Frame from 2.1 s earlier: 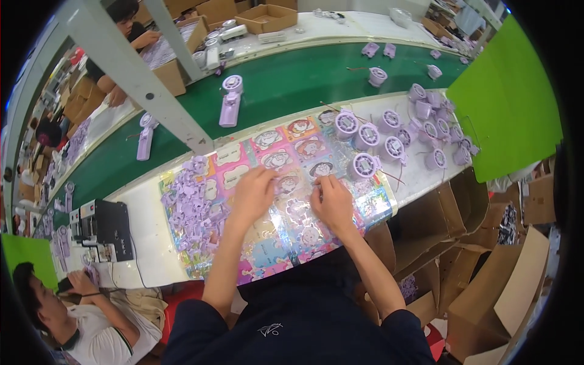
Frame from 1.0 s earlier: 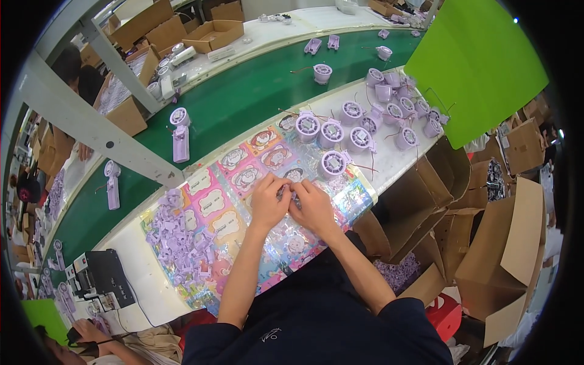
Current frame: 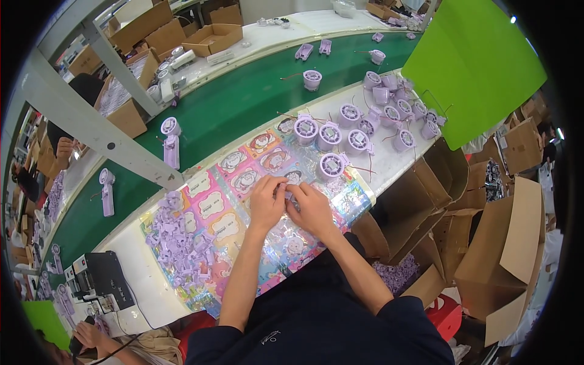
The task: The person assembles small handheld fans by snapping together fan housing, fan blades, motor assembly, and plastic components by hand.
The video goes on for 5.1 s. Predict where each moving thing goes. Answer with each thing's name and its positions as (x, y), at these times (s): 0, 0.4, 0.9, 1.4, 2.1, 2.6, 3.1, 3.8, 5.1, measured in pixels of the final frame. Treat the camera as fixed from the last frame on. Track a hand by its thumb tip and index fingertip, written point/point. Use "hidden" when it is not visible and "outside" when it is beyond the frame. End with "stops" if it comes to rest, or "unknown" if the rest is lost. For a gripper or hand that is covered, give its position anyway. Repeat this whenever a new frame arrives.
purple round fan head with wires: (312, 79) (312, 79) (296, 82) (250, 94) (246, 177) (237, 185) (233, 195) (205, 172) (213, 197)
small purple hinge piece: (288, 194) (279, 195) (301, 66) (295, 91) (282, 152) (276, 159) (269, 169) (248, 166) (260, 172)
left hand: (283, 186)/(285, 181) (272, 179)/(274, 178) (286, 190)/(285, 184) (277, 179)/(258, 155) (280, 186)/(260, 159) (283, 193)/(264, 163) (260, 175)/(263, 173) (240, 168)/(244, 170) (251, 188)/(251, 171)
right hand: (288, 202)/(289, 190) (282, 202)/(287, 193) (300, 82)/(309, 68) (270, 116)/(275, 95) (284, 158)/(287, 148) (278, 168)/(288, 162) (268, 180)/(278, 174) (254, 137)/(257, 130) (271, 216)/(268, 180)

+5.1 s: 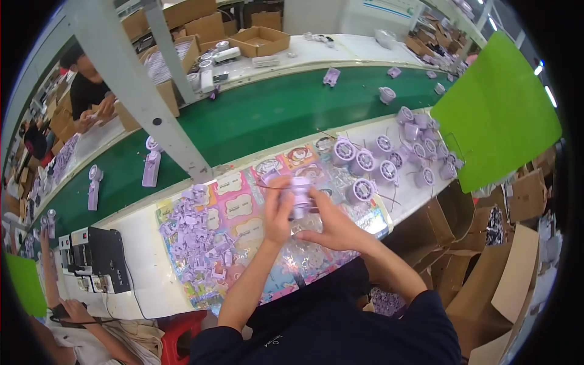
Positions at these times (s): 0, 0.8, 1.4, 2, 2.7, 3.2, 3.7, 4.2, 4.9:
purple round fan head with wires: (300, 203) (347, 216) (339, 210) (341, 199) (341, 200) (311, 174) (266, 147) (233, 109) (233, 109)
purple fan handle shell: hidden (303, 207) (304, 213) (306, 211) (310, 211) (293, 197) (276, 185) (244, 135) (244, 135)
purple fan handle shell: (331, 77) (331, 77) (331, 77) (331, 77) (331, 77) (331, 77) (331, 77) (331, 77) (273, 85)
small purple hinge piece: (299, 183) (331, 209) (323, 213) (325, 208) (310, 196) (301, 188) (270, 165) (237, 122) (237, 122)
left hand: (289, 196)/(290, 180) (298, 218)/(299, 196) (310, 222)/(309, 202) (307, 210)/(309, 196) (313, 210)/(311, 198) (299, 194)/(296, 182) (272, 178)/(269, 170) (282, 183)/(279, 180) (282, 181)/(280, 180)
right hand: (301, 228)/(306, 192) (329, 226)/(342, 199) (335, 218)/(325, 190) (343, 207)/(319, 184) (347, 205)/(324, 185) (324, 200)/(326, 174) (287, 204)/(286, 198) (275, 123)/(271, 119) (300, 101)/(299, 96)

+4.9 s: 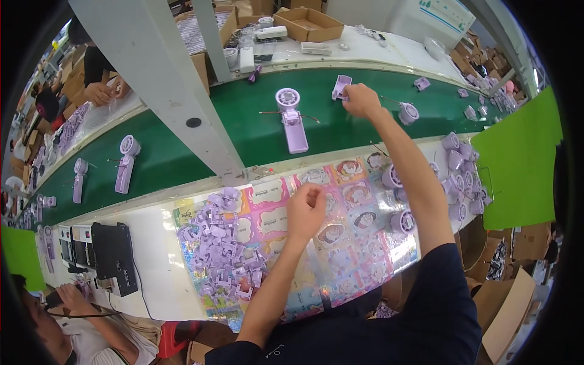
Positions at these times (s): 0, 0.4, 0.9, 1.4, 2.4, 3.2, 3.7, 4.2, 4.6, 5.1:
purple round fan head with wires: (404, 222) (404, 222) (406, 229) (402, 258) (404, 244) (359, 193) (327, 132) (299, 133) stops
purple round fan head with wires: (408, 113) (408, 113) (408, 113) (408, 113) (408, 113) (408, 113) (408, 113) (370, 117) (341, 169) (337, 215)
purple fan handle shell: (341, 88) (374, 204) (414, 286) (408, 273) (391, 266) (364, 250) (340, 181) (304, 174) stops
left hand: (322, 192)/(320, 191) (312, 192)/(313, 181) (336, 234)/(361, 218) (340, 231)/(354, 213) (351, 236)/(348, 214) (323, 200)/(317, 182) (319, 193)/(305, 173) (332, 203)/(331, 189) (335, 203)/(316, 173) (334, 207)/(325, 183)
right hand: (347, 101)/(347, 95) (366, 200)/(361, 189) (391, 234)/(402, 213) (387, 261)/(395, 240) (381, 236)/(364, 221) (325, 242)/(326, 235) (312, 159)/(309, 151) (371, 118)/(366, 99) (328, 172)/(333, 151) (261, 239)/(255, 228)

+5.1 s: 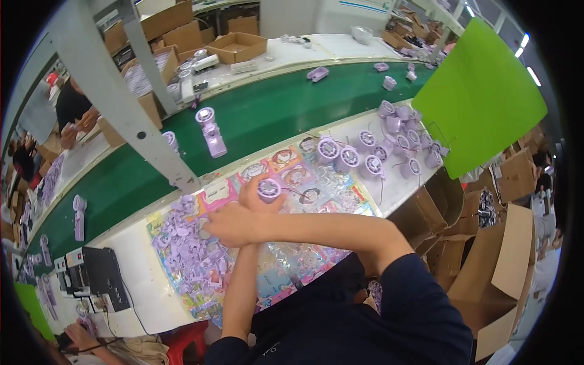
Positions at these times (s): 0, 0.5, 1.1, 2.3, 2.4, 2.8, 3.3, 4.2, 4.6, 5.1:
purple round fan head with wires: (268, 190) (273, 187) hidden (270, 191) (271, 191) (275, 193) (275, 193) (287, 205) (283, 208) (271, 199)
small purple hinge piece: hidden hidden hidden (292, 191) (289, 190) (301, 182) (299, 197) (291, 190) (288, 190) (275, 181)
left hand: (281, 195)/(267, 176) (286, 192)/(270, 176) (282, 197)/(262, 176) (282, 206)/(272, 178) (282, 208)/(274, 180) (287, 211)/(280, 183) (286, 212)/(280, 184) (290, 198)/(286, 191) (283, 191)/(285, 191) (266, 183)/(269, 187)
right hand: (223, 236)/(217, 227) (222, 252)/(212, 247) (227, 204)/(220, 200) (299, 190)/(293, 184) (298, 192)/(292, 186) (299, 190)/(299, 174) (308, 198)/(301, 191) (291, 194)/(294, 180) (289, 192)/(290, 187) (277, 187)/(274, 179)

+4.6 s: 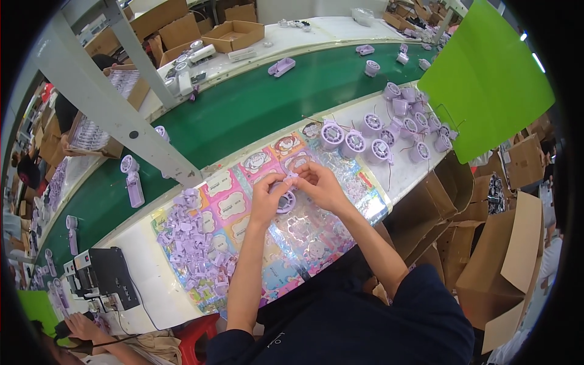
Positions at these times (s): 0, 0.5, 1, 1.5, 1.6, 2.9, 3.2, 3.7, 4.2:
purple round fan head with wires: (283, 200) (269, 193) (253, 177) (239, 173) (240, 174) (332, 194) (330, 199) (325, 192) (332, 188)
purple fan handle shell: (281, 67) (281, 67) (281, 67) (237, 67) (233, 72) (265, 181) (278, 180) (295, 186) (297, 193)
small purple hinge piece: (291, 179) (273, 168) (253, 161) hidden hidden hidden (318, 195) (306, 191) (312, 189)
left hand: (286, 180)/(288, 180) (268, 172)/(271, 177) (273, 168)/(273, 169) (280, 172)/(278, 172) (280, 171)/(279, 171) (277, 196)/(297, 176) (276, 193)/(289, 172) (294, 189)/(289, 158) (296, 204)/(291, 179)
right hand: (292, 181)/(293, 175) (279, 176)/(276, 168) (281, 103)/(273, 90) (277, 89)/(272, 77) (277, 89)/(273, 81) (327, 201)/(338, 175) (327, 210)/(331, 183) (320, 205)/(322, 175) (328, 198)/(322, 171)

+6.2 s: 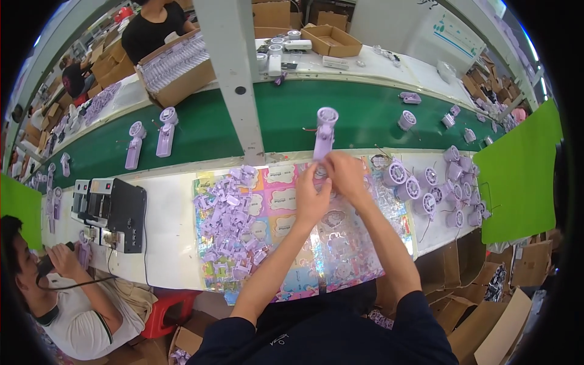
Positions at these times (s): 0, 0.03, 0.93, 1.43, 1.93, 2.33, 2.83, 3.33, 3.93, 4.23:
purple round fan head with wires: (327, 117) (330, 112) (336, 96) stops
purple fan handle shell: (322, 148) (327, 142) (339, 126) stops
small purple hinge piece: (325, 132) (329, 127) (336, 110) stops
left hand: (327, 179)/(313, 161) (327, 180)/(315, 162) (342, 197)/(343, 193) (342, 201)/(343, 198) (344, 203)/(346, 198) (349, 201)/(350, 197) (348, 203)/(349, 200) stops
right hand: (328, 165)/(328, 163) (330, 158)/(331, 155) (343, 219)/(350, 199) (343, 219)/(351, 201) (344, 217)/(352, 202) (348, 214)/(353, 201) (335, 223)/(338, 216) (263, 238)/(269, 231) (266, 237)/(270, 226) (272, 229)/(276, 214)

